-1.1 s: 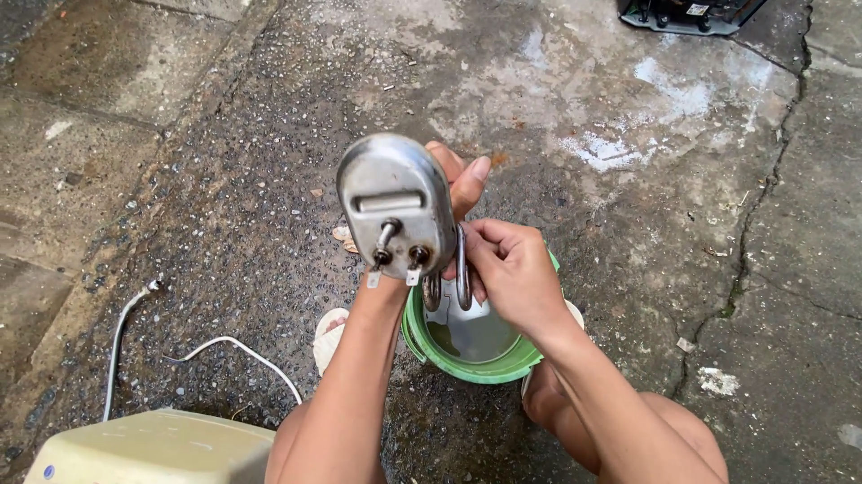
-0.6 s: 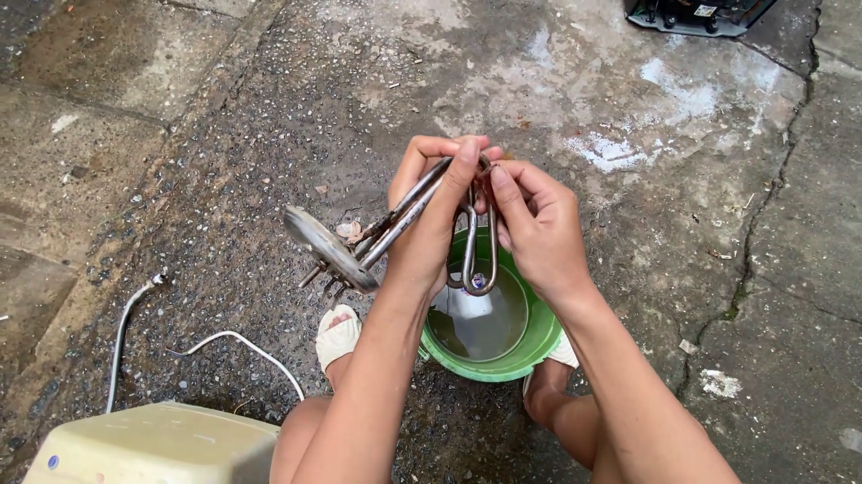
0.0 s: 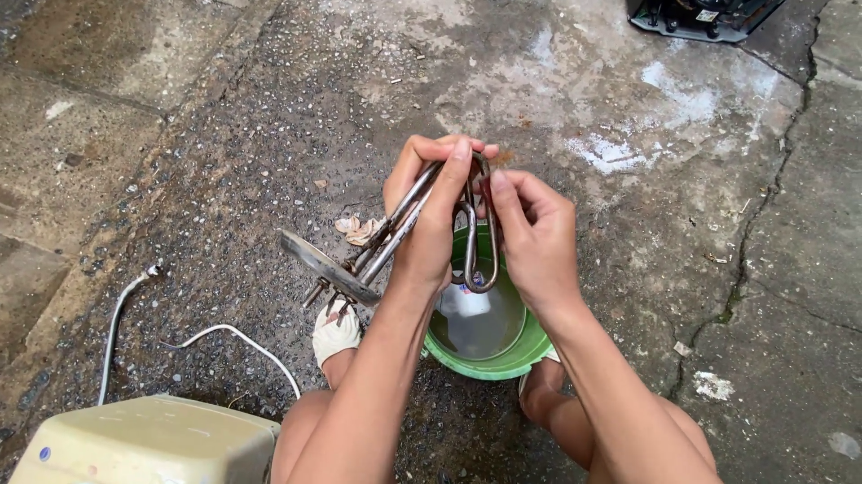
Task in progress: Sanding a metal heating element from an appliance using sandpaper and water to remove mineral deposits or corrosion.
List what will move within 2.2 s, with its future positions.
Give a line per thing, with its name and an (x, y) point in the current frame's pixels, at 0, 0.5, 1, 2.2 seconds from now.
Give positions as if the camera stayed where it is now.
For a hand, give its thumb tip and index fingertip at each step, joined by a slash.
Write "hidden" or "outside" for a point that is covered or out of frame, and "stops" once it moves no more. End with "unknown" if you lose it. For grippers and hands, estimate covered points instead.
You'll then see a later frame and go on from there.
metal heating element with oval flange: (401, 226) (396, 215) (422, 237) (422, 249)
small piece of sandpaper: (490, 183) (477, 237) hidden hidden
left hand: (464, 143)/(461, 162) (445, 133)/(449, 150) (480, 154)/(472, 169) (485, 169)/(481, 188)
right hand: (496, 174)/(475, 183) (490, 224)/(466, 245) (492, 174)/(472, 201) (512, 174)/(489, 190)

